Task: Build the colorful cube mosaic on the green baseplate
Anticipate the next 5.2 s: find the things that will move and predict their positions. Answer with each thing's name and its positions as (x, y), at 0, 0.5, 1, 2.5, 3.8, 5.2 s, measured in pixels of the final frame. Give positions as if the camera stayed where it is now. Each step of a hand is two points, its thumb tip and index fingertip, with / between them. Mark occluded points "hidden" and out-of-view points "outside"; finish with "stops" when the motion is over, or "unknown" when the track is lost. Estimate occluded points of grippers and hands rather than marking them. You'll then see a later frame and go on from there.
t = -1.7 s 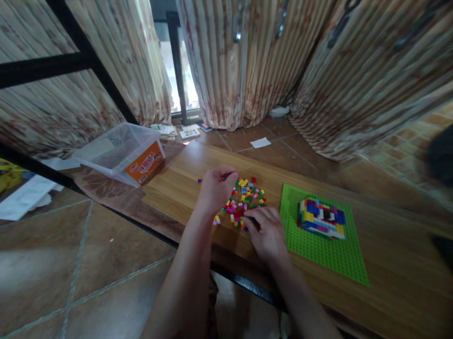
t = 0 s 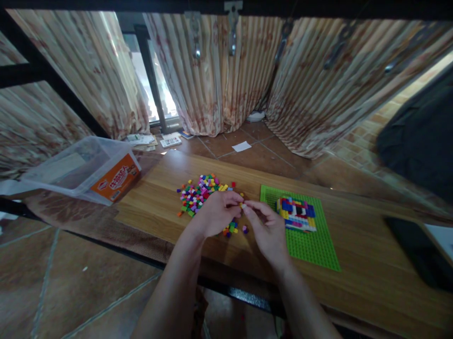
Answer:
small white brick: (242, 205) (245, 207) (242, 209) (239, 212) (290, 222) (310, 220)
left hand: (244, 211)/(248, 210) (238, 210)/(239, 208) (213, 201)/(222, 203) (241, 203)/(232, 220) (255, 202)/(260, 202) (304, 220)/(306, 220)
right hand: (245, 209)/(242, 205) (248, 208)/(246, 210) (244, 210)/(244, 208) (240, 216)/(239, 217) (292, 224)/(286, 219) (316, 220)/(306, 222)

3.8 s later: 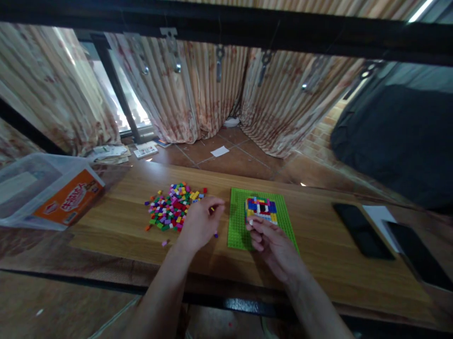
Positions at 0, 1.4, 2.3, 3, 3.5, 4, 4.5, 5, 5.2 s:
small white brick: (251, 222) (271, 218) (259, 212) (263, 212) (276, 210) (290, 208) (279, 205) (278, 209) (273, 212)
left hand: (222, 208)/(227, 206) (265, 218)/(267, 218) (251, 219)/(251, 204) stops
right hand: (252, 224)/(249, 220) (275, 217)/(268, 220) (262, 209)/(261, 214) (265, 210)/(263, 215) (269, 208)/(267, 216) (289, 208)/(286, 206) (280, 208)/(280, 207) (277, 209)/(276, 207) (274, 212)/(271, 210)

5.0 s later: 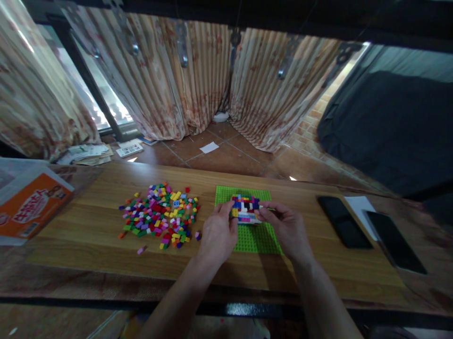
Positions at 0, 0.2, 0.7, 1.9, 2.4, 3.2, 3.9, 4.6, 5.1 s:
small white brick: (260, 207) (256, 210) (248, 210) hidden hidden hidden hidden hidden hidden
small white brick: hidden hidden hidden hidden hidden hidden hidden (226, 220) (212, 214)
left hand: (233, 220)/(235, 204) (233, 219)/(235, 203) (234, 220)/(234, 203) (233, 220)/(234, 204) (184, 199)/(188, 192) (159, 209)/(168, 205) (162, 203)/(168, 207) (228, 218)/(229, 223) (213, 213)/(214, 214)
right hand: (259, 208)/(259, 206) (257, 211)/(254, 208) (248, 210)/(248, 207) (252, 211)/(255, 201) (266, 208)/(269, 204) (265, 209)/(267, 207) (267, 206)/(269, 203) (228, 219)/(228, 224) (209, 232)/(201, 230)

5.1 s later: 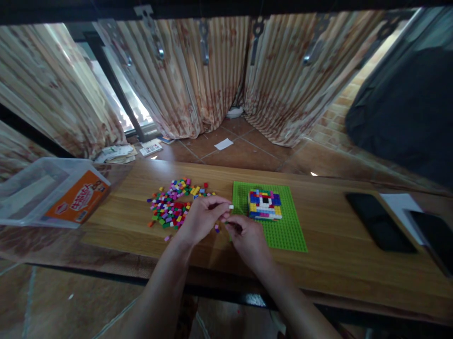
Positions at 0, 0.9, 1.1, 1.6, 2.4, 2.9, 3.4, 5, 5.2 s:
small white brick: (231, 207) (252, 212) (282, 203) (276, 205) (272, 205) (271, 205) (271, 202) hidden hidden
left hand: (232, 206)/(233, 207) (241, 214)/(243, 214) (222, 205)/(229, 207) (217, 205)/(222, 208) (226, 203)/(230, 207) (242, 212)/(246, 203) (251, 216)/(251, 203) (238, 211)/(240, 200) (215, 200)/(216, 191)
right hand: (228, 224)/(221, 222) (250, 215)/(249, 219) (281, 206)/(278, 202) (279, 208)/(271, 201) (277, 209)/(271, 208) (276, 206)/(269, 207) (275, 204)/(269, 205) unknown

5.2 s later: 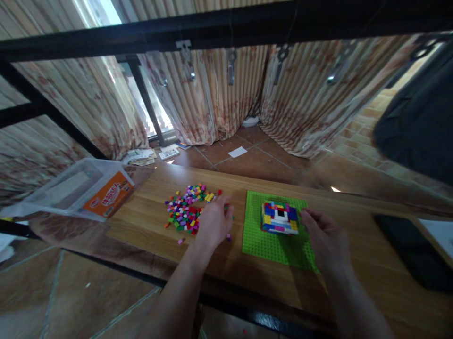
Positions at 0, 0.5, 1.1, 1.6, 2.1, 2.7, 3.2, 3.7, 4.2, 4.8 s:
long yellow brick: (210, 197) (211, 195) (213, 193) (266, 218) (276, 226) (299, 219) (282, 221) stops
left hand: (230, 207)/(231, 199) (205, 202)/(217, 193) (213, 200)/(217, 189) (267, 225)/(273, 212) (273, 228)/(277, 227) (261, 221)/(266, 220) (261, 220)/(268, 219) (268, 224)/(276, 219) (269, 226)/(275, 220) (271, 229)/(277, 223)
right hand: (302, 212)/(301, 212) (303, 212)/(300, 213) (308, 211)/(305, 212) (289, 221)/(282, 215) (279, 228)/(272, 224) (308, 222)/(302, 220) (290, 222)/(284, 221) (290, 220)/(287, 218) (296, 214)/(303, 208) (283, 213)/(294, 205)

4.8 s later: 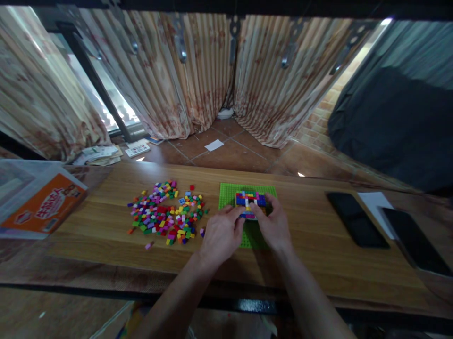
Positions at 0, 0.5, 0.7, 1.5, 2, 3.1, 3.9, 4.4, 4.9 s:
light blue square brick: (182, 201) (182, 201) (182, 201) hidden hidden (245, 219) (254, 212) (260, 206) (213, 243)
left hand: (241, 219)/(247, 212) (241, 219)/(247, 211) (227, 211)/(232, 203) (174, 205)/(182, 203) (182, 200)/(184, 203) (247, 216)/(249, 212) (253, 230)/(257, 228) (278, 274)/(276, 276) (163, 191)/(165, 195)
right hand: (252, 202)/(263, 193) (256, 201)/(259, 196) (275, 196)/(269, 199) (271, 202)/(272, 202) (274, 199)/(274, 198) (246, 224)/(245, 213) (257, 219)/(260, 208) (265, 210)/(269, 204) (217, 246)/(214, 239)

